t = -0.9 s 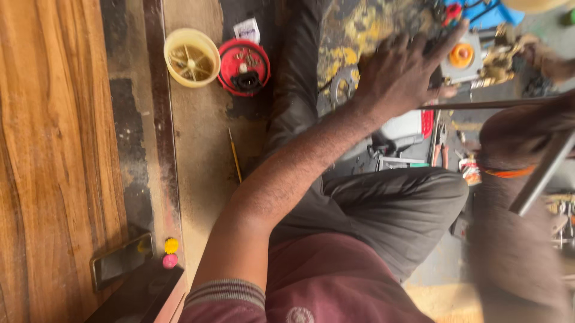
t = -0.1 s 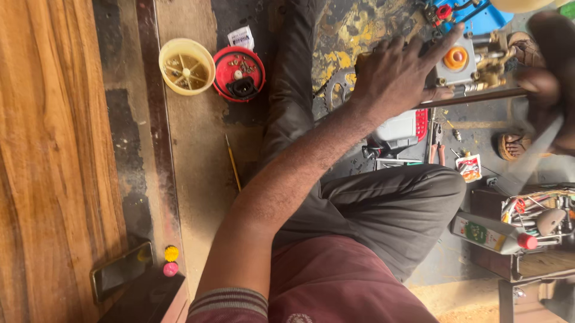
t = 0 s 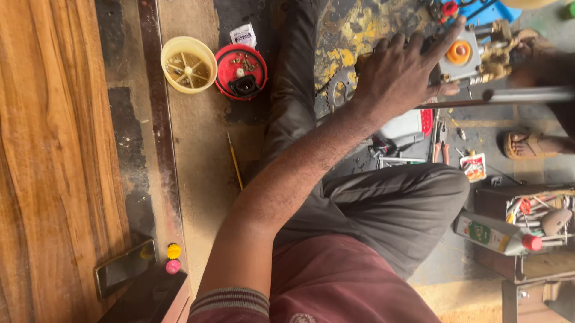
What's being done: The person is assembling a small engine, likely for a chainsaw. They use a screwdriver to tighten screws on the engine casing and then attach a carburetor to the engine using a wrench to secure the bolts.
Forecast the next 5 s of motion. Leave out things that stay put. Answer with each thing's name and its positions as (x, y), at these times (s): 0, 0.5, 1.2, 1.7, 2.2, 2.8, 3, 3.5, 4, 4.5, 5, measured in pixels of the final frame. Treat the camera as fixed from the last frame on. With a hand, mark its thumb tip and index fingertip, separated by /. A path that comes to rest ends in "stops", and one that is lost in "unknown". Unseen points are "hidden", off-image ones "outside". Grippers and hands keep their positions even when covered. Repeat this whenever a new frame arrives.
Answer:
metal T-handle socket wrench: (503, 99) (510, 92) (499, 94) (521, 92) (523, 98) (526, 97) (518, 97) (524, 89) (486, 135) (539, 85) (494, 115)
left hand: (454, 96)/(457, 23) (450, 103)/(466, 21) (450, 101)/(464, 26) (455, 103)/(468, 25) (450, 96)/(474, 33) (449, 99)/(455, 34) (448, 107)/(460, 33) (458, 83)/(465, 24) (448, 106)/(463, 33) (449, 99)/(466, 17) (451, 108)/(472, 28)
right hand: (533, 69)/(531, 40) (527, 65)/(524, 37) (531, 76)/(525, 48) (542, 45)/(530, 18) (502, 39)/outside (492, 63)/(506, 14) (485, 78)/(508, 21) (491, 53)/(508, 7) (475, 127)/(493, 82) (492, 58)/outside (447, 123)/(466, 78)

